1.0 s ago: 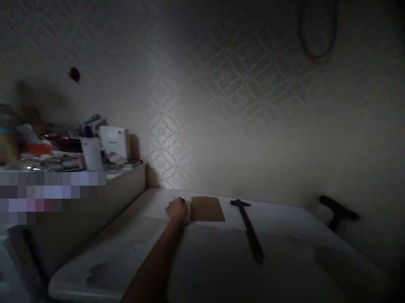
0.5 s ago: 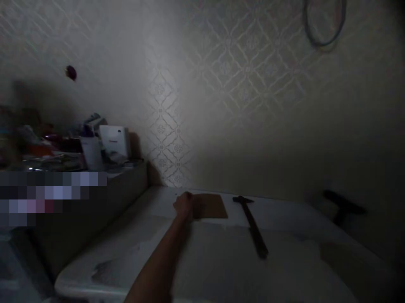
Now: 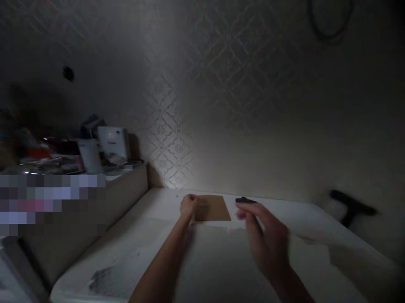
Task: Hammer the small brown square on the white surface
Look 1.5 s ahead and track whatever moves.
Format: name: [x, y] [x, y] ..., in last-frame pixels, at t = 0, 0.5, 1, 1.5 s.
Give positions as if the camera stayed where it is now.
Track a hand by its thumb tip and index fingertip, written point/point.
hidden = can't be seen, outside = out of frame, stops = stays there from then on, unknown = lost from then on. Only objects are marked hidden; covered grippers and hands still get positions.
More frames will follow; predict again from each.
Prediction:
left hand: [196, 199]/[197, 199] [202, 201]/[203, 200] [208, 206]/[209, 206] [205, 207]/[207, 209]

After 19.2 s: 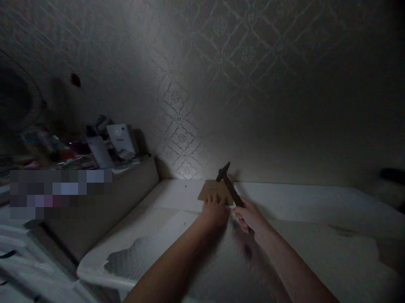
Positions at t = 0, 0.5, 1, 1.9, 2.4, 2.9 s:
dark-handled hammer: [235, 198] [234, 200] [234, 201] [248, 199] [251, 201] [253, 205]
left hand: [227, 212]/[230, 203] [226, 212]/[229, 202] [226, 212]/[228, 201] [194, 189]/[192, 186] [195, 191]/[192, 189] [197, 191]/[194, 187]
right hand: [232, 210]/[229, 202] [230, 212]/[227, 204] [231, 213]/[227, 205] [240, 202]/[251, 204] [245, 205]/[251, 203] [249, 210]/[249, 214]

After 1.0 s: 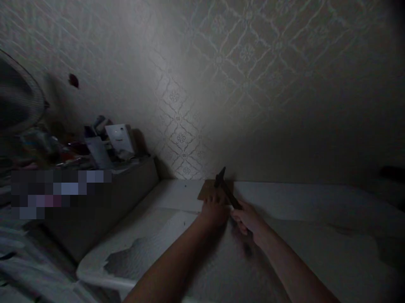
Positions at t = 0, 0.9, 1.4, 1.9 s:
dark-handled hammer: [234, 200] [248, 198] [251, 200] [253, 204]
left hand: [226, 211]/[228, 200] [194, 189]/[191, 186] [195, 190]/[192, 189] [197, 191]/[194, 186]
right hand: [231, 213]/[227, 204] [240, 201]/[251, 203] [245, 204]/[251, 203] [249, 209]/[249, 213]

